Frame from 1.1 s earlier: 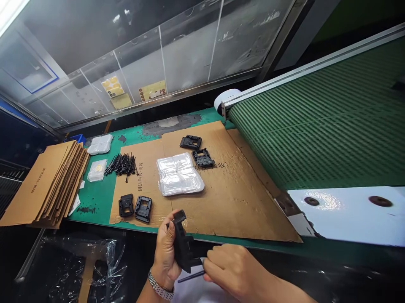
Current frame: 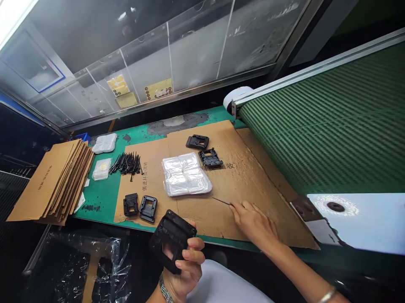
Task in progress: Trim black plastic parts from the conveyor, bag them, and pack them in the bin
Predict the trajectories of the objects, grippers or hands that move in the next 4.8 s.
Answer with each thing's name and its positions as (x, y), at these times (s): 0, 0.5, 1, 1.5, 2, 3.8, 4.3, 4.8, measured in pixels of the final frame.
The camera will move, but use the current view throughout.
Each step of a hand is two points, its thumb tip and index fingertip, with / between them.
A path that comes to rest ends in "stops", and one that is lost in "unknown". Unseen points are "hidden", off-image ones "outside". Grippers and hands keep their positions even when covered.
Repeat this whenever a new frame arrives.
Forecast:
black plastic part: (172, 241) (179, 221) (200, 210) (201, 205) (201, 205) (201, 205) (205, 211) (216, 256)
thin black trimming stick: (232, 206) (244, 211) stops
clear plastic bag: hidden hidden hidden (182, 173) (191, 203) (199, 213) (182, 209) (203, 215)
left hand: (176, 230)/(184, 223) (183, 222)/(187, 227) (180, 223)/(182, 224) (169, 195)/(160, 186) (177, 193)/(181, 199) (184, 209)/(180, 206) (167, 211)/(170, 208) (187, 215)/(193, 211)
right hand: (231, 206)/(231, 210) (186, 260)/(179, 230) (196, 196)/(194, 197) (178, 184)/(177, 188) (189, 203)/(195, 212) (190, 210)/(195, 219) (208, 216)/(214, 217) (233, 253)/(229, 255)

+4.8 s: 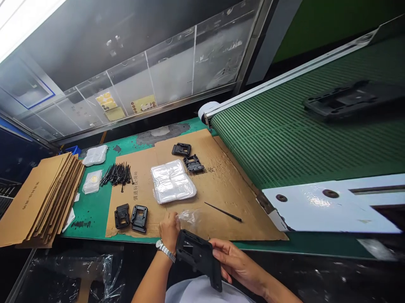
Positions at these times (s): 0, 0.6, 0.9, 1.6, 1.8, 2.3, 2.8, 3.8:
black plastic part: (198, 256) (198, 231) (194, 224) (194, 225) (189, 228) (188, 234) (179, 228) (184, 232)
clear plastic bag: (188, 219) (192, 222) (190, 221) (203, 235) (202, 236) (197, 240) (187, 228) (189, 234)
left hand: (174, 220)/(180, 216) (189, 231)/(193, 226) (209, 242)/(213, 239) (173, 217)/(181, 212) (170, 214)/(177, 210) (171, 217)/(174, 212) (174, 219)/(176, 219) (175, 217)/(170, 212)
right hand: (212, 250)/(211, 255) (205, 241)/(203, 240) (208, 228)/(207, 222) (209, 231)/(206, 227) (205, 233)/(203, 231) (203, 233)/(199, 232) (228, 230)/(226, 241) (201, 227)/(205, 236)

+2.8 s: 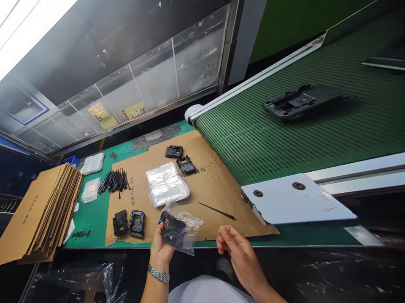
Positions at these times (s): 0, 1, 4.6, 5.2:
black plastic part: (301, 102) (301, 102) (183, 206) (163, 228)
left hand: (168, 222)/(169, 221) (167, 220)/(163, 215) (180, 222)/(184, 217) (163, 225)/(162, 222)
right hand: (212, 228)/(214, 238) (190, 226)/(196, 236) (206, 213)/(199, 219) (209, 211)/(211, 221)

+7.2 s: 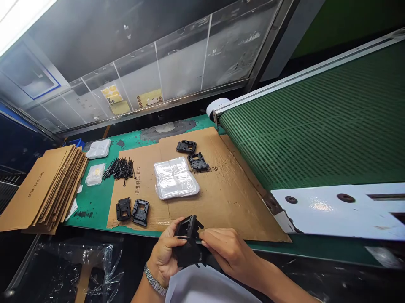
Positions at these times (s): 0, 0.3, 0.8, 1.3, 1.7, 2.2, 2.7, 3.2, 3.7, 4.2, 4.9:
black plastic part: (189, 241) (188, 245) (190, 248) (200, 269) (194, 274) (190, 242) (181, 236) (181, 246) (185, 250) (159, 239) (182, 218)
thin black trimming stick: (199, 237) (201, 245) (205, 235) (203, 244) (200, 246) (197, 241) (194, 236) (197, 258) (195, 228) (226, 206) (230, 209)
left hand: (189, 243)/(188, 218) (187, 245)/(188, 220) (189, 246)/(184, 215) (188, 255)/(197, 238) (183, 255)/(195, 243) (190, 236)/(187, 215) (170, 210)/(175, 211) (173, 216)/(174, 216) (178, 223)/(176, 217) (171, 224)/(177, 223) (173, 227)/(177, 228)
right hand: (204, 239)/(208, 254) (213, 252)/(217, 272) (211, 239)/(215, 256) (213, 244)/(222, 263) (210, 256)/(221, 279) (198, 259)/(199, 252) (205, 236)/(208, 251) (204, 262)/(219, 280) (198, 227)/(206, 243) (229, 209)/(229, 211) (181, 216)/(178, 209)

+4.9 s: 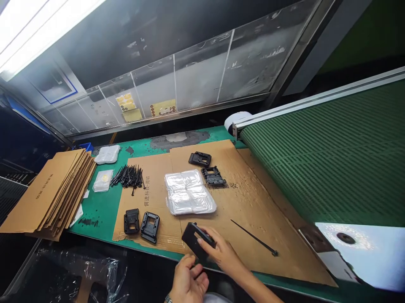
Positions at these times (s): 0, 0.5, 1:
left hand: (188, 251)/(191, 252) (186, 248)/(185, 244) (180, 238)/(179, 234)
right hand: (197, 239)/(192, 230) (183, 204)/(182, 205) (180, 203)/(179, 204)

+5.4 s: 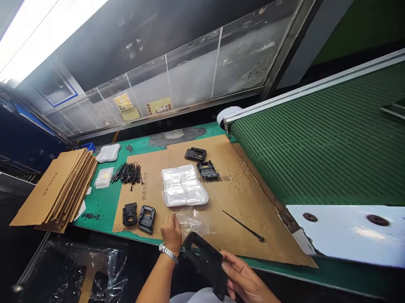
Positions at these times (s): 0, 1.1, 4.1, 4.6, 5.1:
black plastic part: (206, 263) (198, 237) (90, 287) hidden hidden
clear plastic bag: (192, 224) (205, 242) (90, 287) hidden hidden
left hand: (173, 218)/(177, 215) (235, 275)/(237, 273) (94, 259)/(95, 260) unknown
right hand: (222, 262)/(218, 262) (214, 244)/(212, 227) unknown

